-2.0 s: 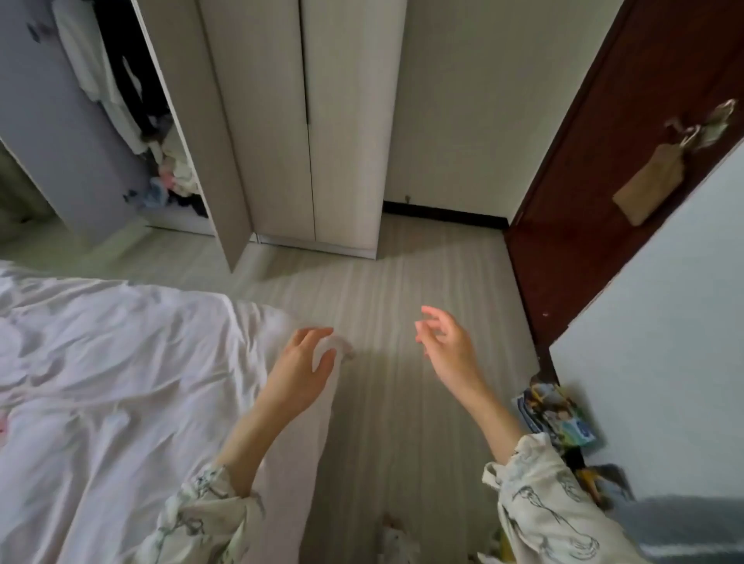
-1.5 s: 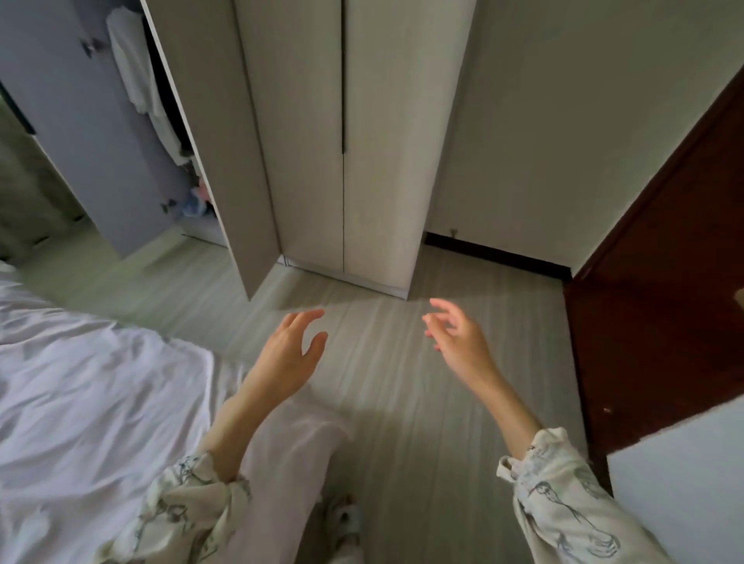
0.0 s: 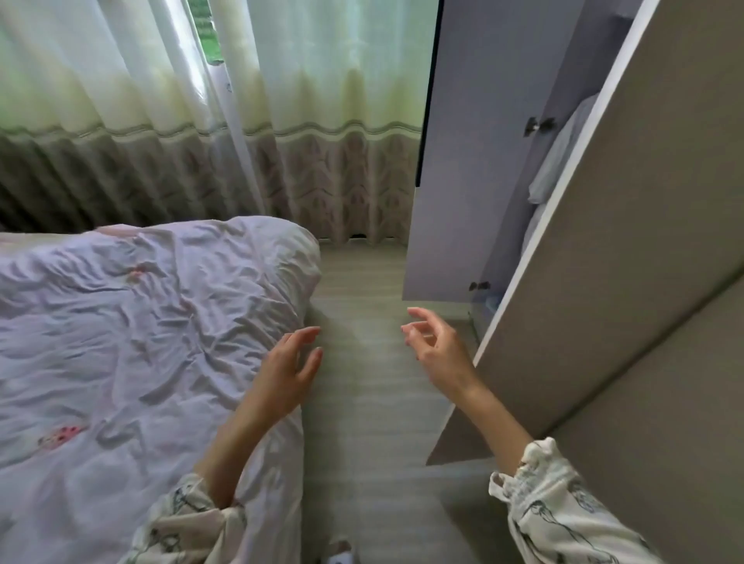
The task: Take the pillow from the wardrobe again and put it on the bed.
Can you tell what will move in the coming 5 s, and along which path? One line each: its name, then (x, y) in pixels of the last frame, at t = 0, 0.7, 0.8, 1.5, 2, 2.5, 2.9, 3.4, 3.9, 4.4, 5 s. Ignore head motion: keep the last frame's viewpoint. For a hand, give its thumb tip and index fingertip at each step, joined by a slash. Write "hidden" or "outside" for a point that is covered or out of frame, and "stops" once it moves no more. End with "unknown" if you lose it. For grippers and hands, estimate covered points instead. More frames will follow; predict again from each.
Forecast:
left hand: (317, 353)/(316, 330) (372, 183)/(375, 177) (390, 172)/(393, 167) (596, 28)/(610, 17) outside outside outside (619, 31)/outside outside outside outside
right hand: (406, 323)/(404, 307) (424, 171)/(428, 168) (443, 157)/(447, 154) (639, 2)/outside outside outside outside (652, 12)/outside outside outside outside

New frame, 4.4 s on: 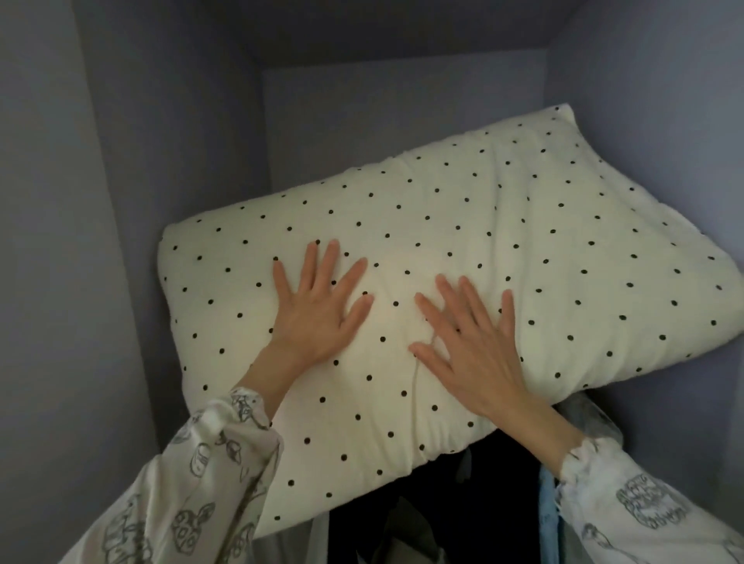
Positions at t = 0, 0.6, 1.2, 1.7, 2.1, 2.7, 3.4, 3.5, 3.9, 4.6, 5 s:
cream pillow with black polka dots: (432, 297) (448, 285) (448, 328) (454, 366) (445, 370) (436, 400) hidden hidden hidden hidden hidden
left hand: (368, 295)/(362, 257) (397, 233)/(380, 169) (348, 353)/(285, 315) (384, 322)/(343, 271) (382, 324)/(315, 262) (366, 345)/(294, 273) outside unknown
right hand: (414, 342)/(421, 295) (417, 327)/(436, 277) (421, 378)/(396, 329) (509, 335)/(516, 298) (518, 336)/(589, 296) (526, 352)/(610, 303) outside outside unknown

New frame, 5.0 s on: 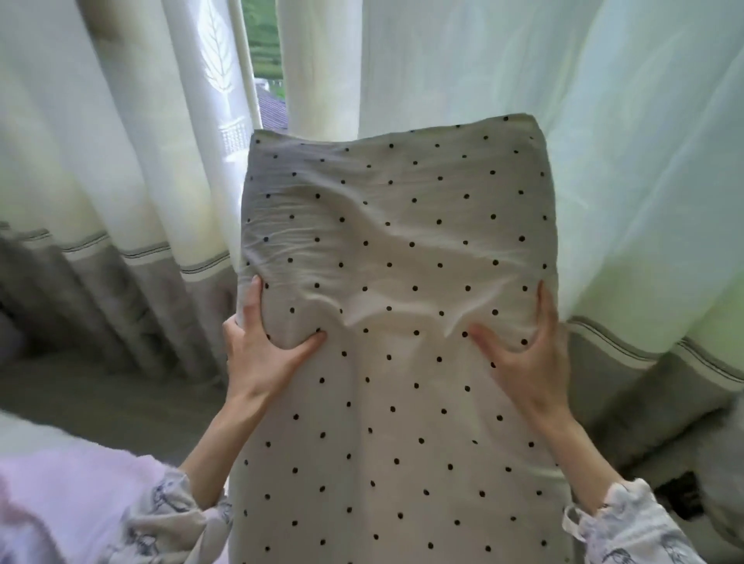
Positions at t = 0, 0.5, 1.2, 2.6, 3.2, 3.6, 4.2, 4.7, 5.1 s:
cream pillow with black polka dots: (398, 355) (328, 256) (135, 229) outside outside outside outside outside outside
left hand: (329, 330)/(254, 266) (267, 272)/(172, 246) (72, 250)/outside outside outside outside outside outside outside
right hand: (470, 325)/(545, 275) (364, 219)/(391, 171) (155, 189)/(158, 151) outside outside outside outside outside outside

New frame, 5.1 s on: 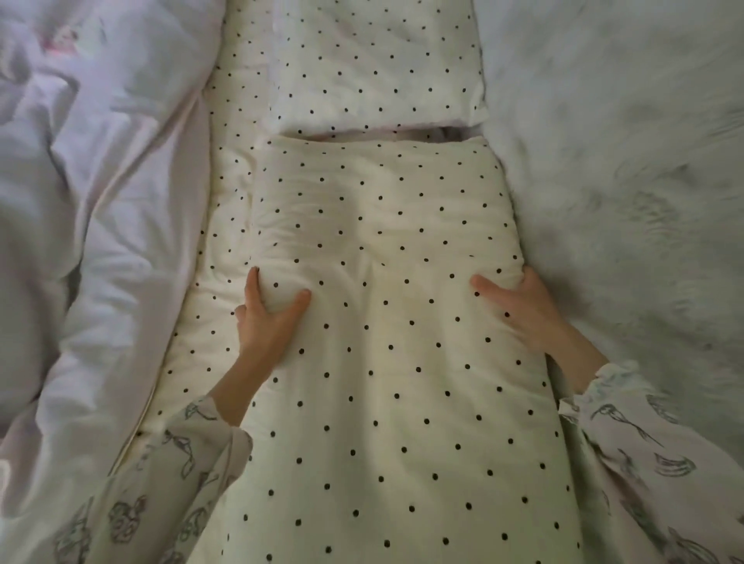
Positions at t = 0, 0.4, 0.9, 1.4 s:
cream pillow with black polka dots: (389, 323) (397, 296) (396, 325) (397, 341)
left hand: (309, 289)/(255, 265) (298, 277)/(254, 254) (297, 412)/(248, 385) (293, 475)/(238, 438)
right hand: (468, 276)/(496, 268) (493, 250)/(528, 239) (496, 367)/(535, 351) (522, 439)/(556, 414)

